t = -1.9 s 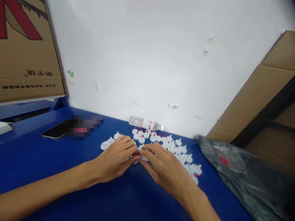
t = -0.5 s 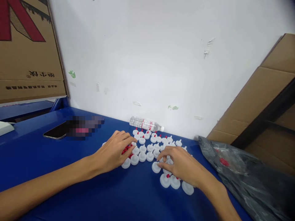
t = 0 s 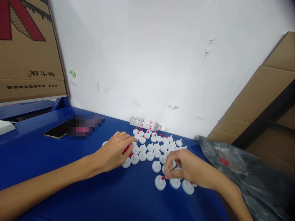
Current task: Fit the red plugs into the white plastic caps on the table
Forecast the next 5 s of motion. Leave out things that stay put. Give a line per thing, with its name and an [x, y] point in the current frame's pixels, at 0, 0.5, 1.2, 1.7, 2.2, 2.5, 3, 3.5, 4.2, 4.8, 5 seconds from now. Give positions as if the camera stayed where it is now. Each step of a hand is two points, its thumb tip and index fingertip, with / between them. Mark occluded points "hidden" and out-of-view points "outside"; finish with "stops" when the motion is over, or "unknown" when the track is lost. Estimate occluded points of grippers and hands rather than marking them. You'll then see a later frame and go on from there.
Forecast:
white plastic cap: [160, 182] [157, 180] [145, 160] [142, 161] [140, 164] [142, 165] [143, 159] [182, 135] [160, 183] stops
white plastic cap: [175, 182] [175, 182] [175, 182] [175, 182] [175, 182] [175, 182] [175, 182] [175, 182] [175, 182] [172, 175] [164, 150]
small red plug: [163, 178] [159, 169] hidden hidden hidden [134, 160] hidden hidden hidden hidden hidden
small red plug: [178, 177] [178, 177] [178, 177] [178, 177] [178, 177] [178, 177] [178, 177] [178, 177] [178, 177] [174, 166] [169, 146]
left hand: [133, 146]/[137, 145] [135, 149]/[138, 151] [139, 158]/[136, 163] [138, 155]/[131, 166] [135, 156]/[127, 168] [136, 165]/[130, 167] [141, 153]/[127, 163] [135, 148]/[129, 157] [135, 146]/[133, 153] [133, 143]/[137, 143] [132, 143]/[137, 144]
right hand: [166, 176]/[166, 176] [156, 174]/[157, 175] [141, 165]/[138, 162] [137, 165]/[138, 164] [133, 167]/[137, 160] [134, 167]/[137, 162] [135, 158]/[139, 156] [180, 134]/[182, 133] [167, 176]/[163, 168] [172, 168]/[173, 169] [170, 148]/[169, 149]

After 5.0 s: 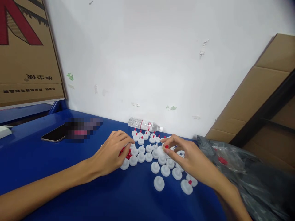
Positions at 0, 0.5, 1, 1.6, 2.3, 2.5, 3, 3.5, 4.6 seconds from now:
white plastic cap: [162, 151] [142, 153] [138, 158] [178, 158] [171, 181] stops
white plastic cap: [187, 187] [187, 187] [187, 187] [187, 187] [187, 187] [185, 186] [146, 175] [139, 176] [180, 187]
small red plug: [166, 147] [140, 158] hidden hidden hidden hidden hidden hidden hidden
small red plug: [190, 182] [190, 182] [190, 182] [190, 182] [190, 182] [189, 183] [139, 174] hidden hidden
left hand: [130, 144]/[135, 145] [138, 159]/[136, 161] [135, 154]/[129, 165] [132, 143]/[130, 149] [129, 144]/[130, 147] [130, 144]/[130, 149] [136, 176]/[137, 173] [137, 169]/[128, 181] [125, 143]/[129, 146]
right hand: [167, 148]/[167, 149] [145, 159]/[138, 156] [141, 161]/[138, 156] [174, 160]/[175, 162] [193, 186]/[187, 176] [192, 187]/[190, 189] [147, 175]/[140, 175] [135, 182]/[133, 171] [196, 173]/[194, 173]

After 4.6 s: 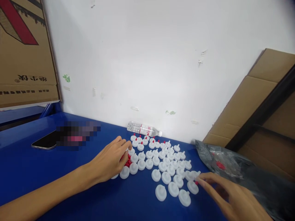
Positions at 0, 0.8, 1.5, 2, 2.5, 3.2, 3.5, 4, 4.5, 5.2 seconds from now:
white plastic cap: [193, 187] [174, 180] [146, 203] [190, 175] [189, 187] stops
white plastic cap: hidden hidden hidden hidden hidden [161, 146] [161, 146] [161, 146] [155, 150] [142, 156]
small red plug: [197, 182] [167, 178] hidden hidden hidden hidden hidden hidden hidden hidden
left hand: [127, 151]/[130, 154] [139, 184]/[142, 176] [143, 195]/[133, 204] [123, 139]/[113, 154] [128, 150]/[126, 158] [129, 149]/[133, 150] [128, 152]/[131, 152] [124, 151]/[131, 153] [129, 159]/[135, 154] [126, 156]/[122, 166]
right hand: [199, 182]/[196, 181] [170, 181]/[167, 179] [137, 219]/[144, 196] [186, 177]/[185, 171] [191, 181]/[192, 184] [164, 141]/[161, 139] [163, 145]/[160, 146] [162, 146]/[159, 145] [156, 152]/[153, 150] [149, 158]/[144, 163]

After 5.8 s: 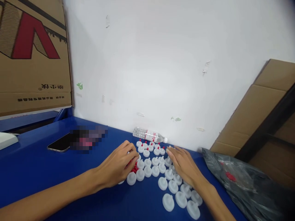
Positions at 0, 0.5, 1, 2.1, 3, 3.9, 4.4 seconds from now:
white plastic cap: [162, 152] [162, 152] [162, 152] [162, 152] [157, 144] [140, 157] [155, 147]
left hand: [136, 157]/[137, 163] [136, 160]/[139, 161] [136, 161]/[139, 163] [136, 161]/[139, 162] [134, 153]/[140, 150] [137, 157]/[131, 166] [132, 148]/[124, 163]
right hand: [169, 153]/[166, 149] [169, 151]/[165, 150] [170, 151]/[167, 155] [169, 151]/[167, 157] [154, 144]/[154, 143] [142, 162]/[138, 166] [154, 151]/[151, 154]

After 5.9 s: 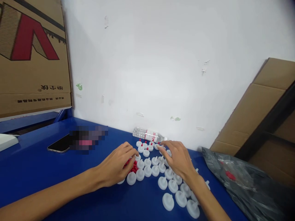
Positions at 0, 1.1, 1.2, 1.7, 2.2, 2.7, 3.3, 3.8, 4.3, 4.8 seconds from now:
white plastic cap: hidden hidden hidden [156, 152] [148, 153] [144, 164] [147, 149] [152, 148] hidden hidden
left hand: [135, 157]/[140, 160] [134, 153]/[127, 166] [135, 155]/[128, 166] [135, 161]/[135, 165] [134, 159]/[137, 162] [138, 159]/[136, 164] [136, 146]/[126, 159] [136, 152]/[132, 161] [134, 158]/[136, 163] [133, 154]/[137, 157]
right hand: [160, 147]/[160, 146] [161, 148]/[157, 150] [163, 146]/[162, 144] [159, 150]/[154, 152] [149, 156]/[144, 151] [140, 163]/[140, 166] [150, 154]/[144, 160] [152, 153]/[148, 147] [159, 139]/[159, 145] [155, 139]/[156, 142]

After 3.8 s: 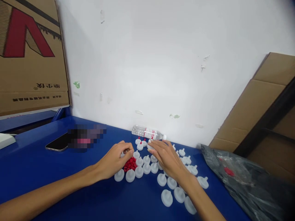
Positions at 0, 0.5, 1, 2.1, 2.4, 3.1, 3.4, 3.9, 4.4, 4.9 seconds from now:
left hand: [135, 149]/[130, 159] [133, 156]/[134, 161] [132, 152]/[135, 155] [127, 138]/[118, 154] [134, 153]/[131, 160] [134, 153]/[134, 161] [134, 154]/[134, 161] [132, 153]/[136, 154] [131, 153]/[135, 154] [133, 147]/[128, 157]
right hand: [150, 150]/[147, 145] [157, 137]/[158, 143] [153, 137]/[155, 140] [155, 142]/[151, 145] [157, 139]/[156, 140] [159, 144]/[156, 141] [158, 144]/[156, 141] [157, 145]/[155, 145] [151, 141]/[151, 145] [146, 140]/[149, 140]

